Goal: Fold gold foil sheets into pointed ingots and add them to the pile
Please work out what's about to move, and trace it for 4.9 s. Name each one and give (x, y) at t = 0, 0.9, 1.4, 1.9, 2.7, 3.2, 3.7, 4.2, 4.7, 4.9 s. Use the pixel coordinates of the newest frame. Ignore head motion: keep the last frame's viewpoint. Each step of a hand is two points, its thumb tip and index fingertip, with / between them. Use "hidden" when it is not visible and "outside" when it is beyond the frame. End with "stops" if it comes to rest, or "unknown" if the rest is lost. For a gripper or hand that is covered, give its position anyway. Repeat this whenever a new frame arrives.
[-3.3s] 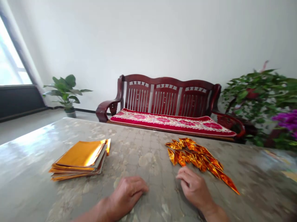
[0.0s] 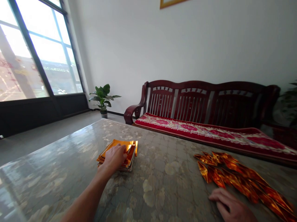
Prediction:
gold foil sheet: (119, 148) (176, 190) (177, 193) (182, 178) (182, 187) stops
left hand: (124, 153)/(125, 154) (162, 185)/(162, 174) (158, 181)/(154, 179) (162, 171)/(163, 172) (174, 203)/(173, 205) (170, 200)/(167, 202) (170, 199)/(163, 199) (170, 197)/(162, 198) (169, 198)/(164, 196) (170, 197)/(171, 188)
right hand: (216, 200)/(211, 201) (192, 212)/(182, 206) (192, 213)/(185, 213) (199, 200)/(191, 191) (191, 210)/(189, 212) (190, 206)/(192, 213) (192, 206)/(194, 212) (192, 206)/(194, 212) (192, 207)/(195, 212) (191, 206)/(192, 205)

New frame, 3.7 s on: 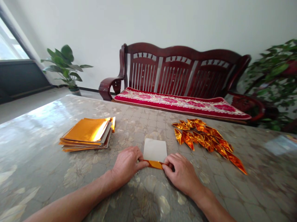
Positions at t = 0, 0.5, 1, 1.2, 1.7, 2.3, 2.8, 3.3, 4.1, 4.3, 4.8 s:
left hand: (147, 163)/(141, 164) (147, 162)/(140, 164) (147, 162)/(142, 162) (147, 162)/(149, 155) (150, 174)/(152, 171) (138, 176)/(142, 176) (150, 164)/(148, 164) (151, 168)/(149, 168) (154, 165)/(158, 148) (157, 167)/(163, 155) (150, 156)/(153, 160)
right hand: (166, 164)/(167, 168) (166, 164)/(167, 168) (166, 165)/(168, 168) (165, 165)/(166, 164) (160, 171)/(153, 170) (170, 169)/(166, 174) (165, 166)/(163, 164) (165, 160)/(165, 154) (168, 162)/(166, 158) (167, 166)/(163, 162) (161, 173)/(162, 155)

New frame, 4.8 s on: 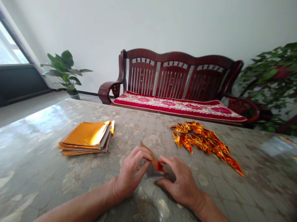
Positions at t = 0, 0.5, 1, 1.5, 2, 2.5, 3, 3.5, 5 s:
left hand: (149, 159)/(151, 163) (141, 171)/(153, 159) (152, 171)/(153, 172) (153, 173)/(151, 175) (150, 169)/(149, 172) (149, 167)/(147, 171) (148, 167)/(147, 171) (148, 168)/(147, 171) (150, 168)/(149, 169)
right hand: (160, 176)/(160, 158) (166, 165)/(160, 163) (163, 167)/(159, 167) (162, 171)/(161, 173) (163, 169)/(161, 170) (163, 167)/(162, 170) (164, 167)/(164, 171) (164, 167)/(164, 171) (162, 167)/(162, 170)

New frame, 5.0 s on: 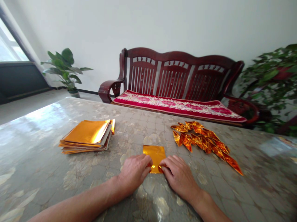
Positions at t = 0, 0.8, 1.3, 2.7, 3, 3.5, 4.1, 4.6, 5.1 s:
left hand: (150, 167)/(150, 168) (152, 169)/(152, 172) (151, 170)/(152, 174) (150, 177)/(152, 177) (150, 177)/(151, 177) (150, 172)/(150, 175) (155, 168)/(152, 167) (150, 166)/(149, 167) (147, 167)/(148, 165)
right hand: (162, 166)/(162, 168) (162, 165)/(162, 168) (160, 172)/(154, 172) (167, 169)/(162, 174) (166, 168)/(162, 174) (167, 168)/(163, 171) (160, 167)/(161, 164) (165, 167)/(162, 164) (168, 165)/(165, 165)

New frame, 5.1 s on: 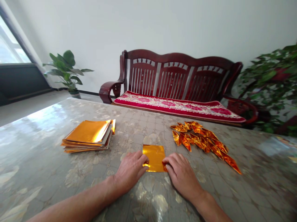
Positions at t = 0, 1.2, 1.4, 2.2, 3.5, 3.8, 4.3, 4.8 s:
left hand: (147, 166)/(147, 164) (148, 163)/(149, 168) (149, 165)/(151, 168) (154, 168)/(156, 165) (153, 168)/(150, 172) (152, 167)/(149, 170) (150, 165)/(147, 169) (149, 164)/(148, 167)
right hand: (168, 164)/(164, 164) (161, 168)/(161, 163) (163, 167)/(159, 167) (166, 165)/(163, 165) (163, 165)/(159, 166) (162, 166)/(160, 168) (163, 165)/(160, 164) (165, 163)/(162, 165)

